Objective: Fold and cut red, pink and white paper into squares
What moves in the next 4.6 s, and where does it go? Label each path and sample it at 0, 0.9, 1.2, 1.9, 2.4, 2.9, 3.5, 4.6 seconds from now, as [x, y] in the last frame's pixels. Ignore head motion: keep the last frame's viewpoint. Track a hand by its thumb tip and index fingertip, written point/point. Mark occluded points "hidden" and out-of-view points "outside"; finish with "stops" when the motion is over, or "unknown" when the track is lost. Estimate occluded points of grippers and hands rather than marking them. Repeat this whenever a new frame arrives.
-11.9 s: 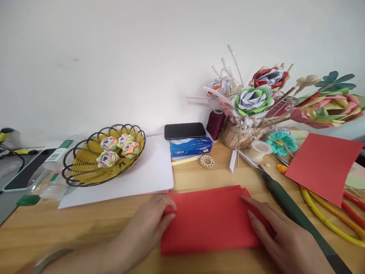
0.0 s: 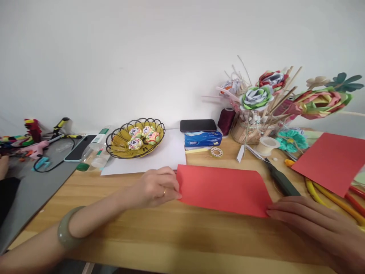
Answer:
red paper sheet: [221, 190] [215, 190] [216, 189] [216, 189] [217, 185] [214, 180] [206, 182] [215, 202]
left hand: [179, 195]/[182, 199] [178, 201]/[181, 206] [178, 201]/[175, 207] [201, 212]/[208, 214] [213, 210]/[227, 213] [212, 213]/[225, 214] [215, 213]/[229, 213] [216, 215]/[218, 194]
right hand: [295, 222]/[269, 215] [277, 218]/[255, 214] [281, 222]/[255, 218] [280, 228]/[253, 214] [282, 228]/[252, 213] [229, 213]/[212, 190] [218, 203]/[206, 178] [218, 214]/[209, 183]

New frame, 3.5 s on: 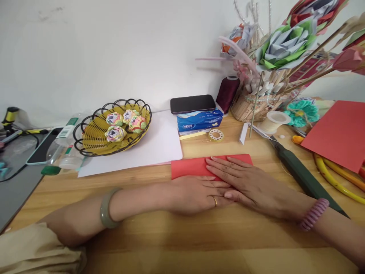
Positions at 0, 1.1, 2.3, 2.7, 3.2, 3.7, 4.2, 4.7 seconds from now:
red paper sheet: [206, 170] [218, 192] [218, 189] [230, 176] [213, 189] [220, 190] [219, 190] [248, 257]
left hand: [219, 205]/[234, 201] [219, 206]/[220, 181] [181, 188]/[181, 167] [192, 186]/[200, 172] [192, 184]/[192, 169] [184, 186]/[182, 169] [182, 186]/[174, 169] outside/[224, 244]
right hand: [222, 194]/[206, 167] [222, 205]/[209, 172] [244, 209]/[253, 162] [191, 216]/[197, 169] [219, 203]/[223, 164] [245, 202]/[255, 163] [246, 205]/[259, 165] [323, 262]/[292, 225]

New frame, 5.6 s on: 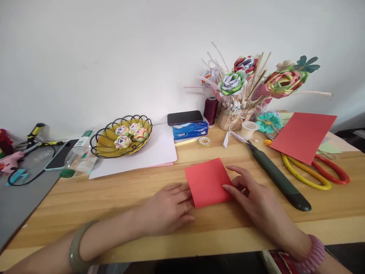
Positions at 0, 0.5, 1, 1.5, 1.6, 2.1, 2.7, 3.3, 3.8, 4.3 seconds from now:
red paper sheet: [208, 183] [207, 186] [207, 184] [209, 192] [211, 192] [207, 165] [201, 164] [203, 162] [207, 159] [214, 153]
left hand: [195, 216]/[199, 205] [190, 213]/[201, 205] [200, 169]/[198, 164] [199, 184]/[193, 176] [200, 181]/[194, 174] [203, 148]/[200, 150] [205, 149]/[209, 145] [208, 151]/[209, 149] [205, 151]/[208, 150] [203, 149]/[207, 149]
right hand: [227, 183]/[225, 168] [236, 192]/[216, 176] [236, 195]/[214, 170] [221, 178]/[217, 167] [220, 172]/[213, 172] [211, 144]/[205, 149] [214, 148]/[209, 150] [217, 150]/[211, 150] [218, 156]/[211, 153] [222, 152]/[221, 151]

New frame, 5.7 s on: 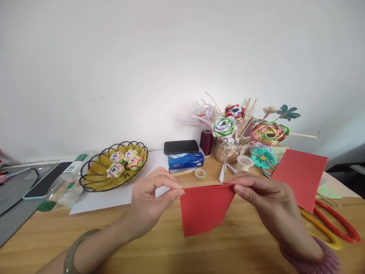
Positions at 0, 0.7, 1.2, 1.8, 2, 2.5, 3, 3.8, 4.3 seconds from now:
red paper sheet: [205, 208] [206, 229] [203, 230] [203, 234] [204, 232] [209, 233] [209, 235] [209, 232] [204, 228]
left hand: [181, 189]/[182, 193] [179, 215]/[180, 218] [176, 211]/[178, 212] [196, 222]/[194, 214] [204, 242]/[199, 203] [202, 242]/[205, 205] [203, 245]/[210, 205] [202, 247]/[207, 199] [200, 235]/[205, 208]
right hand: [231, 183]/[228, 183] [213, 213]/[207, 198] [215, 227]/[197, 216] [211, 229]/[197, 215] [210, 231]/[198, 208] [232, 258]/[216, 221] outside/[227, 235] [219, 231]/[217, 195] unknown

